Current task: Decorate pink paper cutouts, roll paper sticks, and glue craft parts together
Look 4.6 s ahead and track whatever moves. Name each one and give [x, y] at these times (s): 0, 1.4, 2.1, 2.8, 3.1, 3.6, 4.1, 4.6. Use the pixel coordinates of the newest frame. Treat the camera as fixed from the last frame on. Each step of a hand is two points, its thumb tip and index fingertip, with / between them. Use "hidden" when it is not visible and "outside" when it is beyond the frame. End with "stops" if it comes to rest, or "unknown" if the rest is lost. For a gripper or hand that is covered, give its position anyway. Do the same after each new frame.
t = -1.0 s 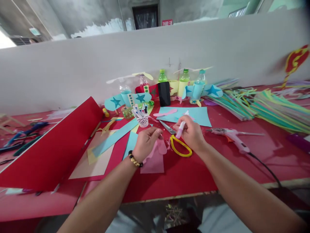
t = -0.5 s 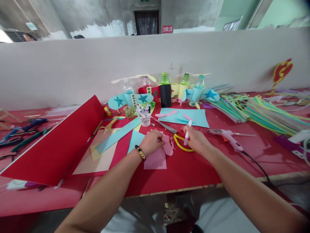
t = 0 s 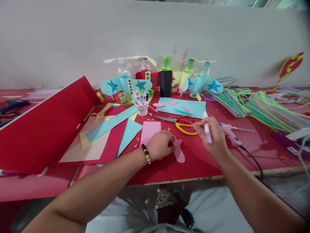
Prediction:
white marker with pink trim: [207, 126] [205, 147] [203, 150] [170, 114] [189, 102] [167, 117] [167, 122] [166, 125]
pink marker cap: [209, 138] [223, 148] [215, 161] [161, 130] [163, 134] [147, 113] [152, 121] [152, 125]
rounded pink paper wing cutout: [178, 151] [178, 145] [175, 143] stops
left hand: [174, 146]/[172, 147] [176, 172]/[182, 156] [176, 170]/[180, 153] [161, 129]/[161, 136] [163, 132]/[163, 144] [144, 113]/[149, 112] [152, 120]/[155, 119] [155, 123]/[157, 124]
right hand: [195, 129]/[200, 127] [194, 145]/[194, 146] [191, 144]/[188, 141] [164, 126]/[161, 123] [183, 109]/[183, 108] [171, 117]/[167, 115] [167, 121]/[164, 122] [167, 124]/[163, 126]

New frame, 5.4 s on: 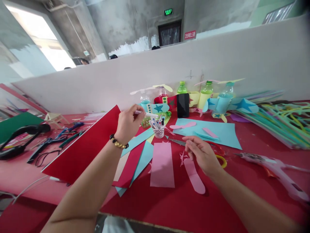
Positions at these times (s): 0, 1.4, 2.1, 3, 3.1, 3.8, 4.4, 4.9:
white marker with black tip: hidden hidden [194, 141] [192, 147] [191, 146] [192, 148] [236, 158] [232, 183]
black marker cap: hidden hidden [176, 144] [176, 152] [178, 154] [176, 155] [262, 148] [255, 185]
left hand: [144, 114]/[144, 114] [164, 117]/[162, 118] [178, 146]/[177, 147] [175, 152]/[174, 160] [177, 153]/[175, 162] [178, 158]/[177, 163] [198, 203]/[199, 186] [200, 222]/[202, 189]
right hand: [189, 141]/[184, 141] [190, 141]/[185, 141] [195, 141]/[192, 140] [193, 145]/[184, 140] [193, 145]/[184, 139] [190, 150]/[182, 142] [229, 147]/[215, 150] [211, 179]/[213, 180]

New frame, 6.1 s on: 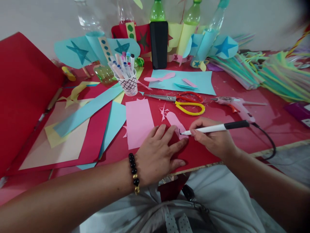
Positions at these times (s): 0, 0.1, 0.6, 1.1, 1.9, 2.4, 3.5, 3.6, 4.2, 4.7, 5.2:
white marker with black tip: [212, 129] [216, 127] [210, 127] [218, 127] [211, 127] [214, 125] [214, 129] [213, 129] [213, 132] [217, 130] [211, 130]
black marker cap: [237, 125] [242, 125] [235, 126] [245, 124] [235, 124] [239, 122] [239, 128] [238, 128] [237, 129] [243, 127] [235, 128]

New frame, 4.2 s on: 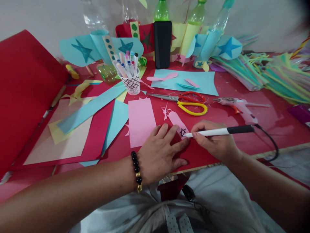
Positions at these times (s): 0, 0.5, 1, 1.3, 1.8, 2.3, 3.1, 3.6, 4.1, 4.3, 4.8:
black marker cap: [241, 129] [246, 128] [238, 128] [237, 130] [238, 130] [244, 125] [244, 126] [245, 125] [243, 127] [245, 124] [242, 128]
right hand: [194, 133]/[193, 135] [196, 130]/[195, 132] [193, 131]/[192, 131] [192, 134]/[190, 133] [193, 132]/[192, 134] [198, 129]/[198, 133] [197, 128]/[197, 131] [198, 129]/[198, 133] [197, 130]/[197, 133] [199, 130]/[199, 134] [195, 128]/[195, 129]

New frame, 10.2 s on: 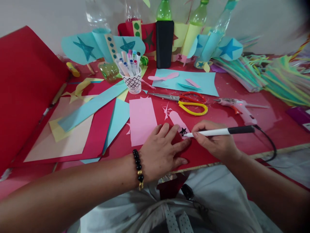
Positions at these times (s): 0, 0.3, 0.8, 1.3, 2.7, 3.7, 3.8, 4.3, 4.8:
right hand: [195, 134]/[194, 135] [196, 131]/[196, 133] [196, 130]/[195, 132] [197, 129]/[196, 131] [197, 129]/[197, 132] [196, 128]/[195, 128] stops

